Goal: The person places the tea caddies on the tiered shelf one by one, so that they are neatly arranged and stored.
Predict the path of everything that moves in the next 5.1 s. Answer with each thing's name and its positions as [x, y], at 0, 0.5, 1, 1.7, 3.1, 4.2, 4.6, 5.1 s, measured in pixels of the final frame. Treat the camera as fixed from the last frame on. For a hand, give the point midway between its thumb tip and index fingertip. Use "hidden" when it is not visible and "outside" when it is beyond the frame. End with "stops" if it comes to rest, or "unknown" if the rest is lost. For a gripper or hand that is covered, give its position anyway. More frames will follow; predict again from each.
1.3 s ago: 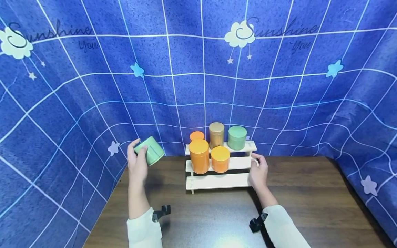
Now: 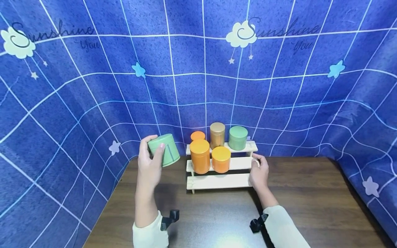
light green cylindrical tea caddy: [164, 150] [174, 152] [187, 154] [209, 155] [239, 166] [245, 168] [244, 165] [243, 161]
left hand: [155, 141] [165, 141] [179, 142] [205, 149] [240, 167] [243, 167] [244, 166] [243, 163]

